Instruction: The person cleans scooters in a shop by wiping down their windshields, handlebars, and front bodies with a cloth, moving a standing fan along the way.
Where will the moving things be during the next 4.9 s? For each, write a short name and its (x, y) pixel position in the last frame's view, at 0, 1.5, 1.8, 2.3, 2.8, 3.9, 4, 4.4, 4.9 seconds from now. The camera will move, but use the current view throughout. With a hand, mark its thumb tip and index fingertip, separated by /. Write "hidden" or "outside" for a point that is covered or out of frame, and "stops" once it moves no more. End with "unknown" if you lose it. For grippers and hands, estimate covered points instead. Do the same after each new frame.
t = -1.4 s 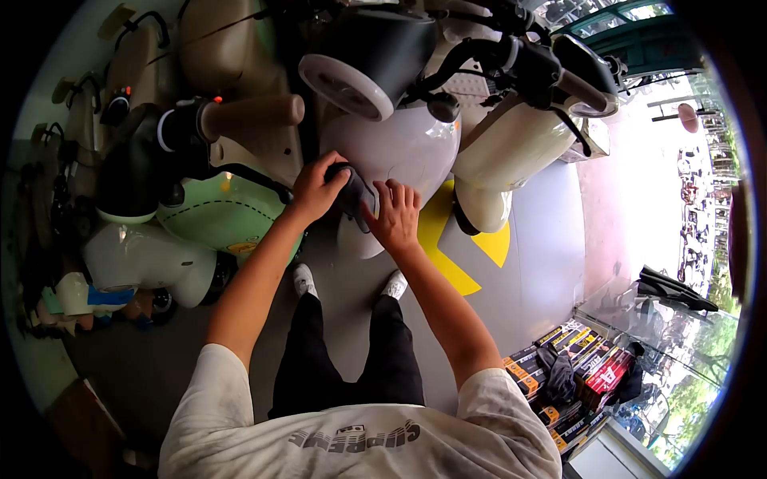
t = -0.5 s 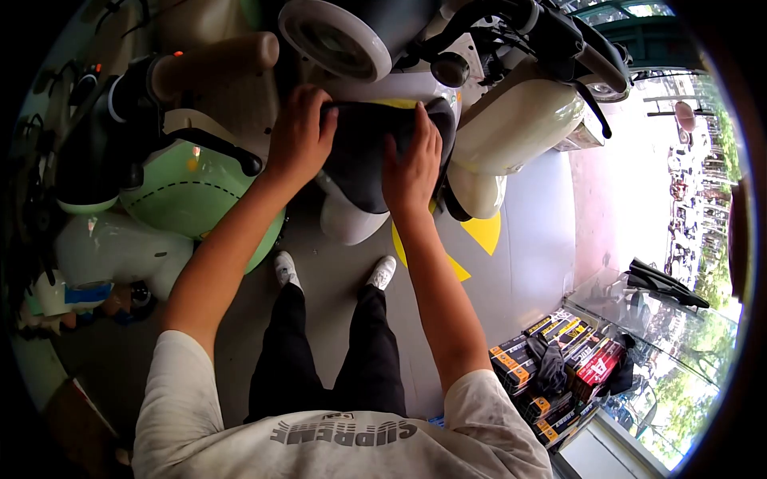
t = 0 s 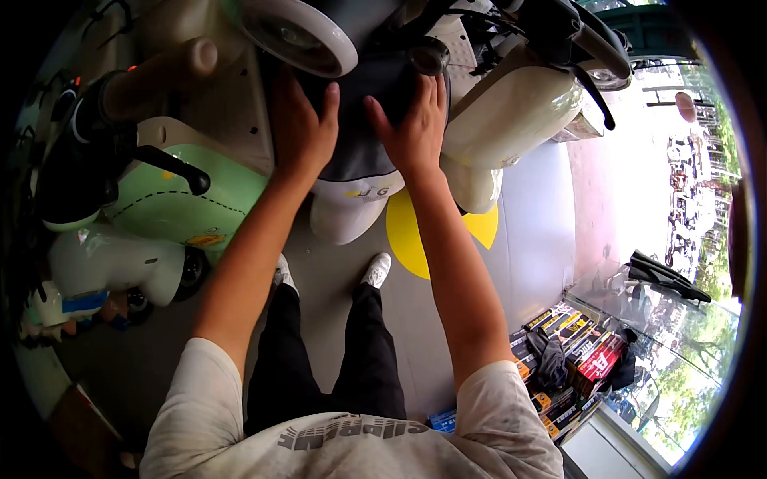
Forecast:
gray and yellow cleaning cloth: (357, 126) (387, 110) (390, 121) (342, 141) (333, 163) (370, 199) (365, 206) (351, 221) (341, 225)
left hand: (331, 85)/(291, 63) (372, 141)/(325, 96) (383, 145)/(343, 99) (315, 120)/(273, 98) (297, 150)/(290, 143) (361, 197)/(328, 188) (350, 204)/(320, 188) (340, 212)/(319, 189) (333, 230)/(309, 213)
right hand: (371, 99)/(419, 63) (426, 83)/(448, 61) (438, 111)/(452, 95) (359, 144)/(410, 114) (333, 169)/(330, 145) (401, 180)/(412, 175) (391, 187)/(407, 181) (371, 203)/(373, 194) (354, 224)/(374, 218)

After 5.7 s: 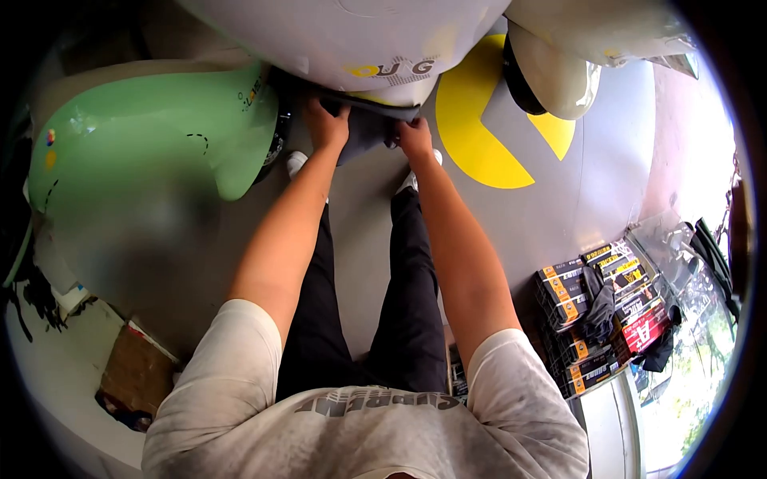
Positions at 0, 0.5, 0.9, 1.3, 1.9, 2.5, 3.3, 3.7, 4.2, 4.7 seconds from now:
gray and yellow cleaning cloth: (363, 126) (321, 170) (261, 217) (222, 237) (211, 195) (237, 175) (242, 170) (237, 176) (241, 173) (244, 168)
left hand: (348, 104)/(321, 96) (301, 177)/(294, 173) (235, 217)/(232, 215) (201, 237)/(199, 234) (191, 188)/(183, 189) (239, 171)/(194, 163) (241, 164)/(193, 158) (238, 169)/(198, 154) (239, 169)/(197, 156) (245, 164)/(194, 165)
right hand: (396, 119)/(403, 115) (353, 161)/(359, 157) (288, 219)/(302, 215) (244, 247)/(255, 241) (229, 208)/(243, 204) (275, 215)/(277, 212) (311, 245)/(317, 243) (303, 230)/(305, 230) (170, 446)/(161, 430) (195, 286)/(189, 283)

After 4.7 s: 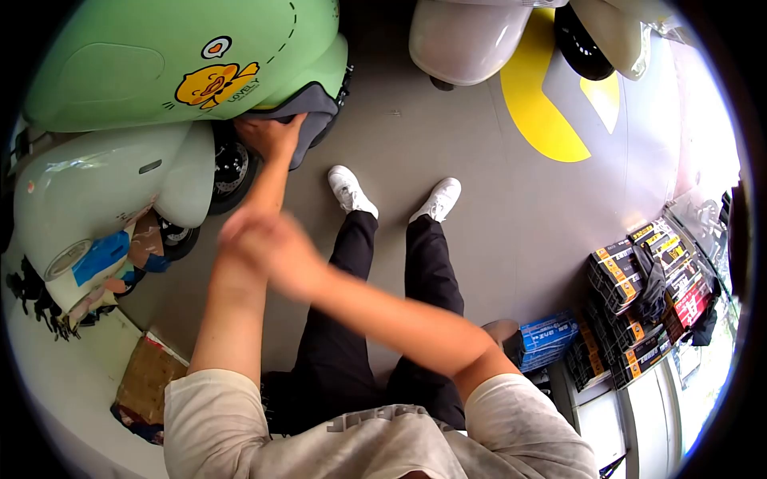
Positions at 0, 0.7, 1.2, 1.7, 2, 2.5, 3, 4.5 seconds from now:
gray and yellow cleaning cloth: (303, 115) (287, 109) (281, 144) (201, 70) (151, 69) (67, 91) (67, 56) (211, 72)
left hand: (305, 110)/(237, 109) (295, 119)/(252, 118) (266, 156)/(253, 157) (186, 95)/(166, 114) (121, 108)/(112, 127) unknown
right hand: (245, 242)/(233, 236) (318, 65)/(325, 51) (320, 126)/(320, 124) (206, 76)/(229, 1) (164, 79)/(131, 16) unknown

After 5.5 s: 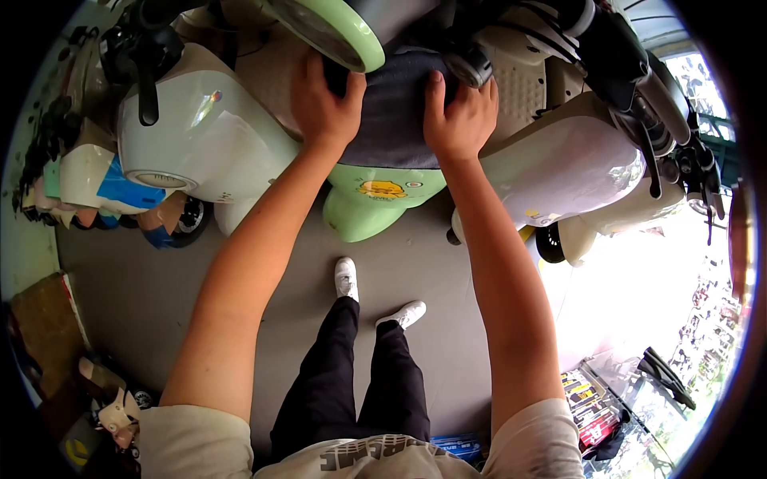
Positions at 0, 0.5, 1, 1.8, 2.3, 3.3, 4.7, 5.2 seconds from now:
gray and yellow cleaning cloth: (391, 110) (388, 109) (384, 113) (376, 113) (395, 113) (408, 109) (407, 167) (485, 152)
left hand: (364, 69)/(326, 46) (361, 78)/(323, 46) (357, 85)/(318, 48) (340, 104)/(302, 71) (368, 92)/(317, 53) (365, 94)/(339, 75) (356, 167)/(343, 164) (409, 179)/(393, 177)
right hand: (434, 77)/(457, 58) (434, 78)/(456, 60) (431, 83)/(465, 63) (419, 101)/(465, 71) (437, 100)/(477, 70) (441, 104)/(482, 70) (450, 183)/(458, 180) (529, 159)/(558, 146)

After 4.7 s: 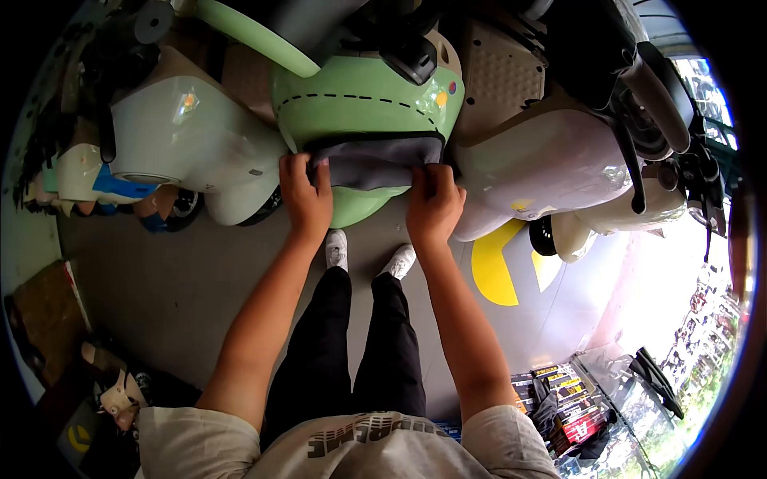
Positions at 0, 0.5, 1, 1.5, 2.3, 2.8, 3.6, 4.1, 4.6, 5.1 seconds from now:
gray and yellow cleaning cloth: (374, 162) (428, 155) (373, 88) (393, 137) (243, 62) (246, 62) (299, 32) outside outside outside
left hand: (323, 162)/(310, 159) (351, 183)/(337, 181) (348, 155)/(337, 168) (341, 176)/(332, 177) (211, 87)/(212, 93) (202, 38)/(198, 24) outside outside outside outside
right hand: (419, 178)/(427, 174) (479, 163)/(515, 148) (388, 74)/(435, 39) (397, 146)/(421, 128) (251, 44)/outside outside (612, 103)/(622, 85) (614, 100)/(617, 84) (619, 100)/(618, 73) (613, 96)/(618, 72)

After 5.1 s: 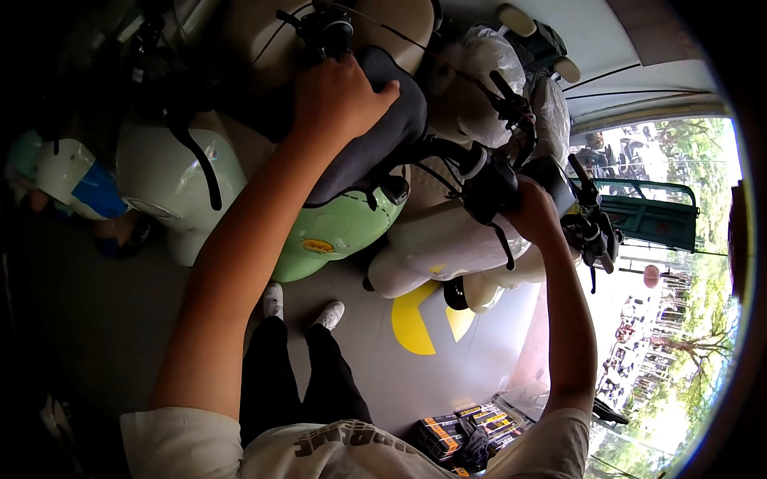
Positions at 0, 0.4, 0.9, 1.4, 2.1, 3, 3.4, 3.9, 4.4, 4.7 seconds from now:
gray and yellow cleaning cloth: (372, 126) (381, 129) (374, 136) (346, 144) (328, 160) (382, 162) (491, 205) (500, 202) (500, 233) (450, 267)
left hand: (393, 88)/(345, 71) (386, 135)/(365, 83) (367, 128)/(355, 86) (328, 125)/(320, 86) (308, 148)/(290, 132) (376, 160)/(378, 127) (515, 175)/(515, 147) (520, 216)/(530, 180) (495, 240)/(503, 210) (434, 223)/(441, 221)

